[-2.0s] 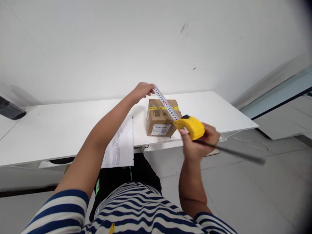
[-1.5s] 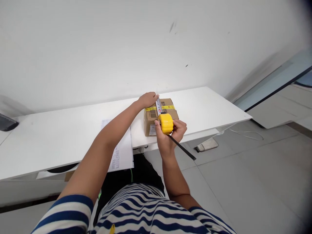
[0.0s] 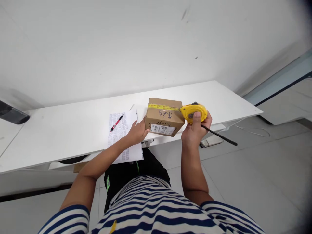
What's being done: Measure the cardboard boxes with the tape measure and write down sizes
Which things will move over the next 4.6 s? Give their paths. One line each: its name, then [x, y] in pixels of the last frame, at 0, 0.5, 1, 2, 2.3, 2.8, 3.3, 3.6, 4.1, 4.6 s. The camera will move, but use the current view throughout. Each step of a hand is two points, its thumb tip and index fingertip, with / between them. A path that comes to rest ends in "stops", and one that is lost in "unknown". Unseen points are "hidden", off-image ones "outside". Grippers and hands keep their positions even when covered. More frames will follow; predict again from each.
brown cardboard box: [164, 116] [166, 108] stops
yellow tape measure: [194, 112] [179, 113] [214, 109] [206, 94] [158, 113] [119, 113] [105, 111] [105, 112] [110, 112] [109, 112]
red and black pen: [117, 123] [117, 123] [117, 123] [117, 123] [117, 123] [117, 123] [117, 123] [114, 127] [126, 119] [128, 120]
left hand: [149, 130]/[148, 119] [164, 106]/[161, 118] [147, 99]/[140, 105] [153, 95]/[143, 107] [149, 105]/[152, 116] [117, 107]/[120, 112] [105, 106]/[103, 110] [107, 108]/[104, 111] [113, 109]/[108, 110] [113, 110]/[108, 110]
right hand: [197, 112]/[201, 109] [173, 121]/[184, 103] [210, 111]/[226, 103] [204, 106]/[220, 86] [158, 125]/[159, 118] [146, 137]/[145, 131] [139, 121]/[138, 119] [124, 120]/[119, 120] [129, 120]/[125, 118] [130, 121]/[127, 117]

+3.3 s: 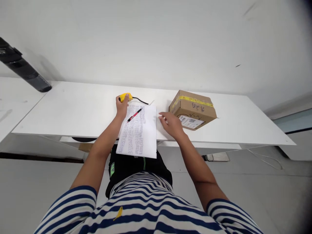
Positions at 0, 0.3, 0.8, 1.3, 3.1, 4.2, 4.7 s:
yellow tape measure: [125, 98] [125, 99] [130, 100] [129, 100] hidden [133, 102] [130, 101]
red and black pen: [135, 115] [132, 116] [150, 112] [150, 113] [154, 120] stops
left hand: [127, 93]/[123, 96] [129, 95]/[123, 98] [134, 98]/[128, 98] [134, 99]/[128, 98] unknown
right hand: [159, 117]/[157, 115] [141, 112]/[136, 110] [150, 114]/[145, 111] [150, 115]/[147, 110] [145, 118]/[149, 124] stops

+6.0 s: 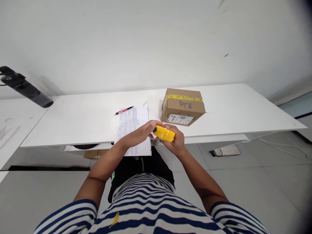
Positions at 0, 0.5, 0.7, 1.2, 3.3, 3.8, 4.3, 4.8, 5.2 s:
brown cardboard box: [183, 107] [183, 107] [183, 107] [183, 107] [182, 101] [165, 102] [174, 110] stops
yellow tape measure: [164, 133] [189, 131] [235, 101] [215, 93] [198, 130] [223, 120] [203, 111] [210, 105] [212, 98]
left hand: [156, 122]/[163, 127] [180, 123]/[176, 119] [170, 92]/[165, 92] [172, 92]/[162, 97] [199, 109]/[194, 99] [160, 115]/[152, 98] [164, 105]/[163, 108] [178, 96]/[163, 108] [160, 93]/[150, 101]
right hand: [157, 139]/[163, 128] [181, 133]/[191, 124] [217, 108]/[233, 98] [207, 99]/[215, 89] [185, 128]/[201, 122] [212, 115]/[221, 118] [191, 118]/[208, 106] [197, 117]/[215, 95] [207, 103]/[215, 88]

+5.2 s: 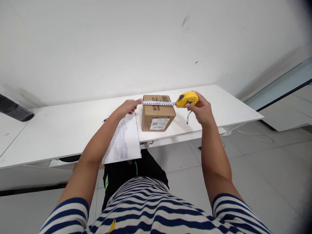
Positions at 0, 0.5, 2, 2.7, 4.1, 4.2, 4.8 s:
yellow tape measure: [187, 99] [184, 100] [97, 114] [104, 114] [110, 117] stops
red and black pen: [105, 120] [105, 120] [112, 119] [117, 121] [134, 125] stops
left hand: [143, 98]/[135, 106] [151, 99]/[141, 106] [93, 112]/[95, 110] [101, 111]/[105, 110] unknown
right hand: [184, 105]/[189, 91] [181, 106]/[186, 93] [120, 118]/[116, 116] [122, 124]/[122, 124] [126, 125]/[130, 132] stops

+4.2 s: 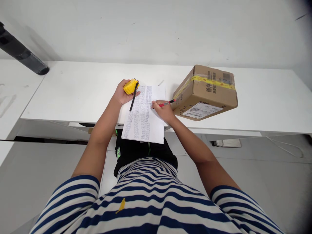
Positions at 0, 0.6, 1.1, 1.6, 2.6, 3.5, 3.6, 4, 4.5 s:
yellow tape measure: [131, 86] [131, 86] [131, 87] [132, 87] [128, 74] [306, 107] outside [277, 80] [263, 79]
red and black pen: [164, 104] [163, 105] [162, 105] [162, 106] [158, 108] stops
left hand: [131, 79]/[137, 79] [131, 80]/[135, 80] [131, 80]/[134, 80] [132, 80]/[135, 80] [123, 67]/[128, 69] [243, 82]/[211, 90] [221, 59]/[197, 74] [189, 64]/[179, 73] [204, 67]/[184, 81]
right hand: [152, 101]/[154, 110] [151, 101]/[154, 110] [152, 102]/[156, 111] [152, 101]/[155, 111] [151, 102]/[151, 89] [285, 124]/[301, 99] [311, 106]/outside [286, 78]/[282, 73] [271, 78]/[267, 71]

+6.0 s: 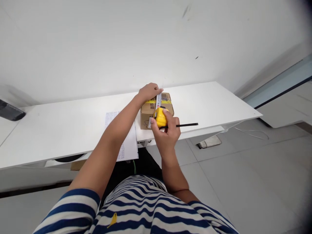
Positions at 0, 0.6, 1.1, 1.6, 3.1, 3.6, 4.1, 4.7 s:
yellow tape measure: [162, 117] [168, 119] [184, 127] [184, 121] [189, 108] [188, 106] [176, 104] [165, 103]
left hand: [163, 90]/[155, 94] [169, 85]/[162, 92] [156, 121]/[153, 99] [146, 127]/[141, 117] [147, 103]/[142, 107] unknown
right hand: [151, 118]/[161, 111] [158, 125]/[174, 115] [174, 128]/[200, 121] [191, 120]/[196, 113] [190, 102]/[189, 100] [191, 105]/[192, 96] [178, 97]/[180, 96] [165, 96]/[166, 98]

